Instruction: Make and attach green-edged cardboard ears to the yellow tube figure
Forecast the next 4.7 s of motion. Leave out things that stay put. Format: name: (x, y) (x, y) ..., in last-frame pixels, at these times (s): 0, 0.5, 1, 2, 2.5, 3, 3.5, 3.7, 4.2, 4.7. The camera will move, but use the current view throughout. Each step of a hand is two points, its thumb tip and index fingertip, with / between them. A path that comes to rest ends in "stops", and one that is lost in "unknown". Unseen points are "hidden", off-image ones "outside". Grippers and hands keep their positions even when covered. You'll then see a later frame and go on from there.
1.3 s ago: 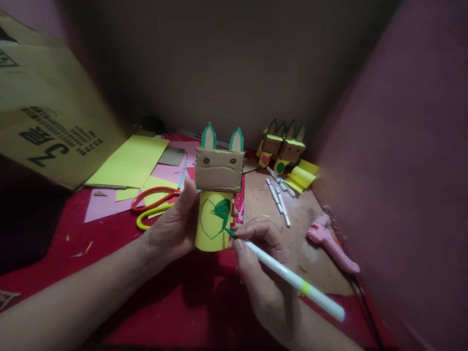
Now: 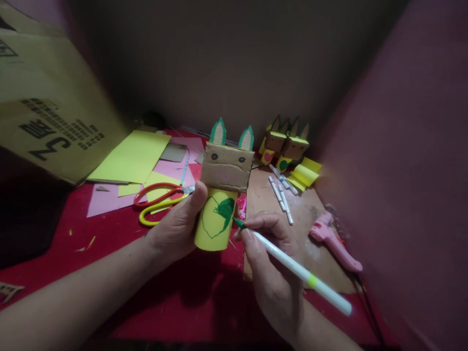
white marker with green tip: (294, 267) (294, 263) (293, 264) (293, 267) (294, 268) (294, 270) (293, 273) (293, 273) (290, 281) (292, 281)
right hand: (236, 229)/(247, 233) (238, 227)/(247, 230) (238, 228)/(249, 230) (235, 234)/(248, 237) (237, 233)/(250, 235) (238, 238)/(249, 241) (235, 241)/(248, 246) (234, 242)/(248, 245) (234, 247)/(245, 253) (234, 247)/(243, 252)

